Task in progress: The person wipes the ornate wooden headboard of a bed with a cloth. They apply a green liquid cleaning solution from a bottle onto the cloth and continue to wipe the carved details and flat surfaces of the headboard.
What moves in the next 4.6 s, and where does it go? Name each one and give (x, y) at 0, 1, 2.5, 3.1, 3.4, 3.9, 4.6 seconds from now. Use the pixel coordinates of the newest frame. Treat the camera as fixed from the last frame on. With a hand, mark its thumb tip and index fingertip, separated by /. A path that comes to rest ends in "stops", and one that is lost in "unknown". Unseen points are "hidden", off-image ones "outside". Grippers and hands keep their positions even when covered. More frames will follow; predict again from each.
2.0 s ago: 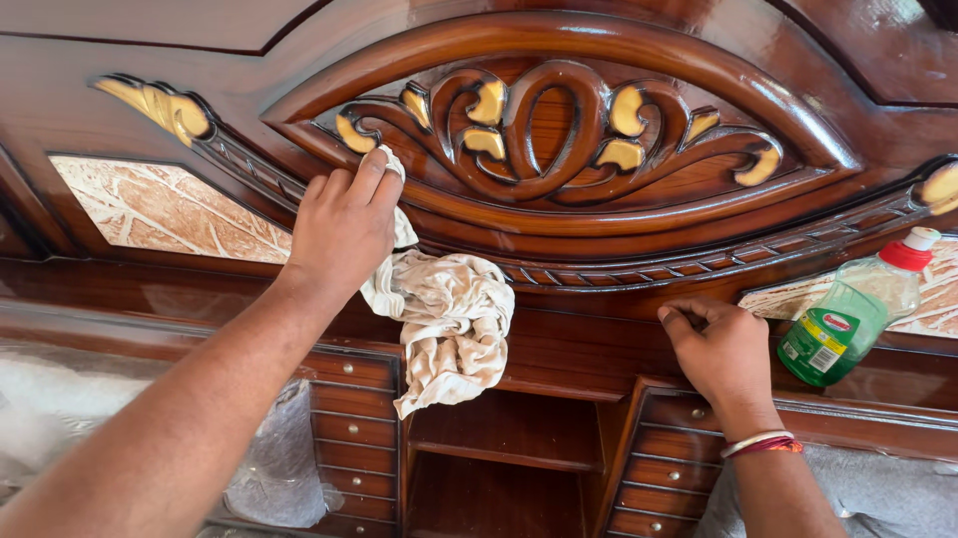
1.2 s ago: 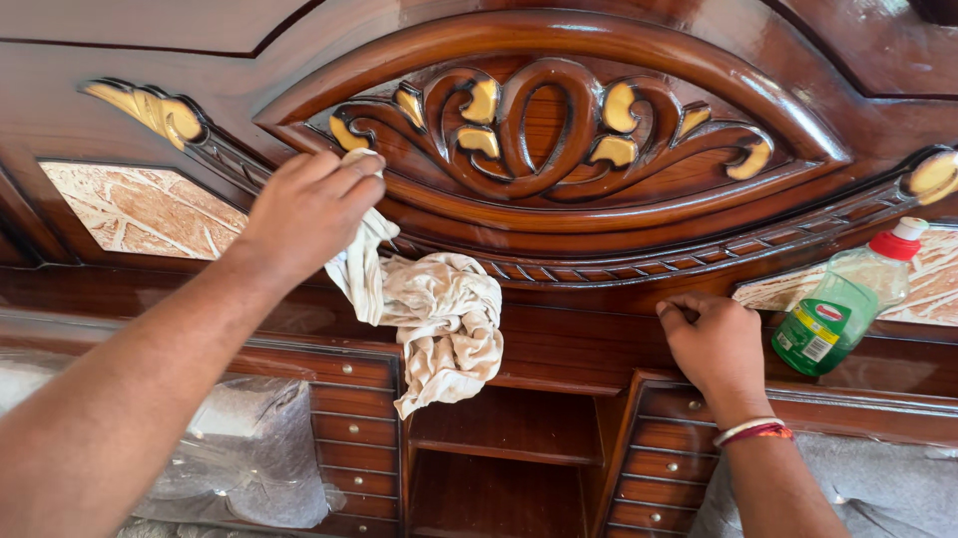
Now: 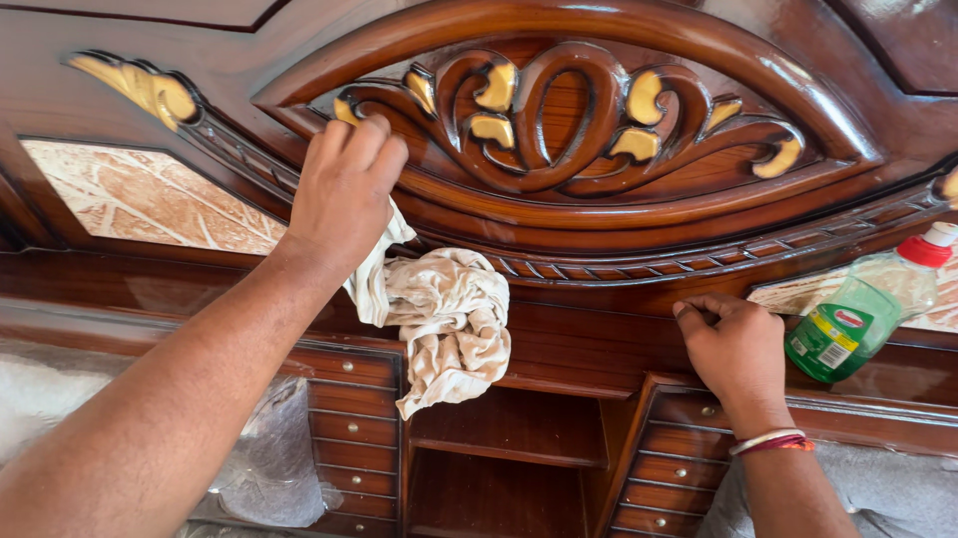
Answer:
stained off-white cloth: (434, 299) (413, 288) (432, 296) (445, 300) (440, 300) stops
left hand: (375, 177)/(396, 149) (263, 143)/(251, 122) (343, 154)/(328, 132) (378, 177)/(363, 162) (390, 184)/(385, 161) (383, 192)/(388, 180) (348, 192)/(371, 178)

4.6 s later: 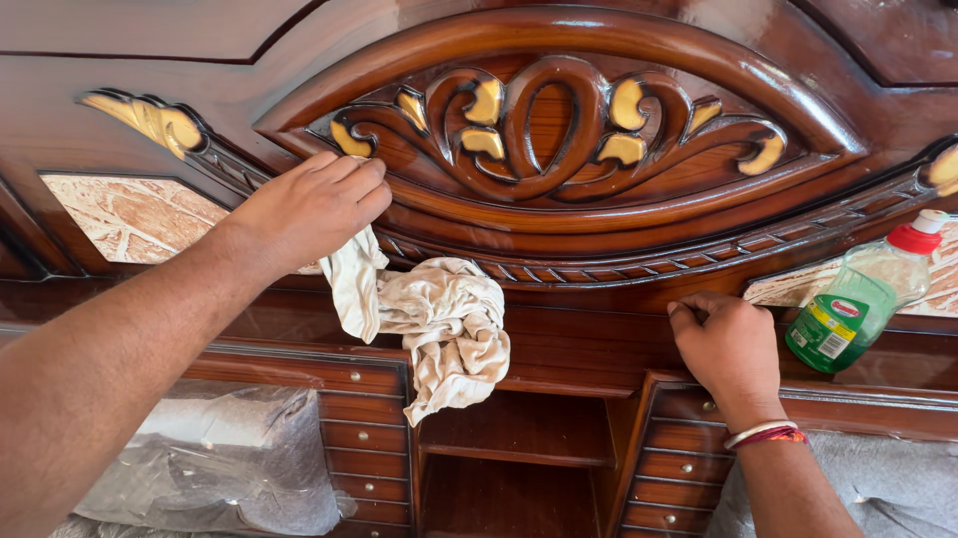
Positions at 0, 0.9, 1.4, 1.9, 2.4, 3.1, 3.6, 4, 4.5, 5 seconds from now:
stained off-white cloth: (431, 306) (428, 304) (437, 311) (431, 312) (419, 305) (461, 324) (493, 338) (492, 314) (531, 310) (543, 334)
left hand: (344, 207)/(367, 193) (381, 198)/(384, 170) (381, 199)/(387, 184) (341, 232)/(342, 210) (293, 204)/(295, 192) (437, 252)/(441, 239) (510, 257)/(515, 240) (477, 217)/(476, 200) (479, 242)/(472, 227) (428, 274)/(415, 266)
right hand: (675, 302)/(682, 302) (673, 305)/(681, 306) (674, 306)/(683, 307) (678, 307)/(685, 306) (676, 305)/(685, 304) (664, 306)/(677, 303) (524, 303)/(551, 286) (593, 264)/(608, 267) (680, 243)/(689, 247) (645, 282)/(671, 238)

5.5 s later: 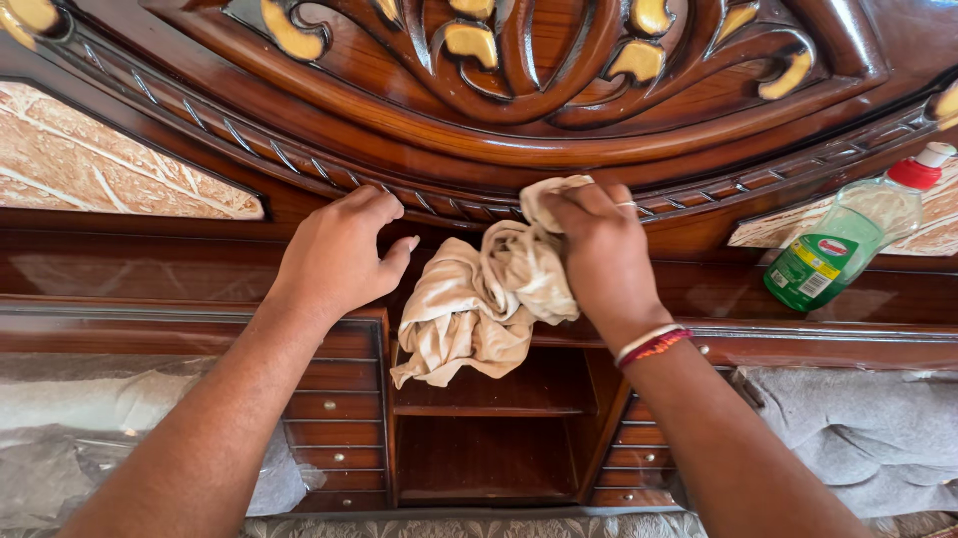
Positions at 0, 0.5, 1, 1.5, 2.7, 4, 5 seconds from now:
stained off-white cloth: (485, 291) (426, 297) (429, 297) (473, 283) (510, 290) (405, 315) (421, 250)
left hand: (409, 243)/(392, 219) (391, 228)/(375, 212) (387, 233)/(369, 227) (397, 246)/(377, 239) (407, 240)/(379, 247) (300, 194)/(283, 156) (203, 206)/(167, 152)
right hand: (567, 229)/(545, 198) (457, 229)/(424, 195) (478, 233)/(459, 199) (638, 219)/(619, 195) (671, 217)/(693, 168) (363, 201)/(336, 175) (277, 166)/(265, 135)

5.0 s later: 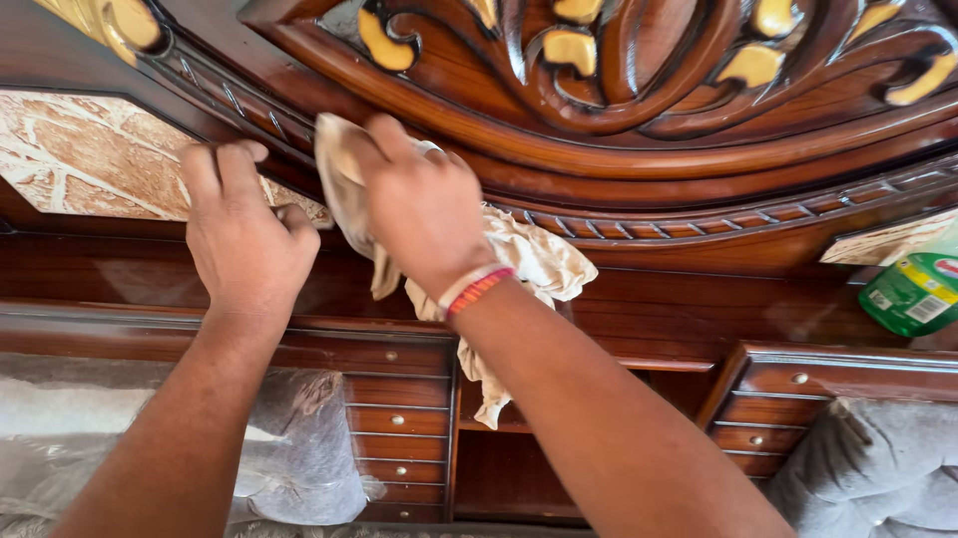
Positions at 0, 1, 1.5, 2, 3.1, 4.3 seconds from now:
stained off-white cloth: (506, 262) (549, 312) (520, 290) (439, 250) (447, 274) (447, 266)
left hand: (286, 212)/(258, 159) (568, 258)/(547, 193) (495, 221)/(493, 194) (340, 152)/(286, 124) (387, 171)/(353, 158) (303, 58)/(309, 25)
right hand: (366, 173)/(357, 141) (683, 247)/(669, 227) (708, 267)/(709, 258) (701, 275)/(703, 265) (687, 284)/(690, 272) (693, 282)/(698, 277)

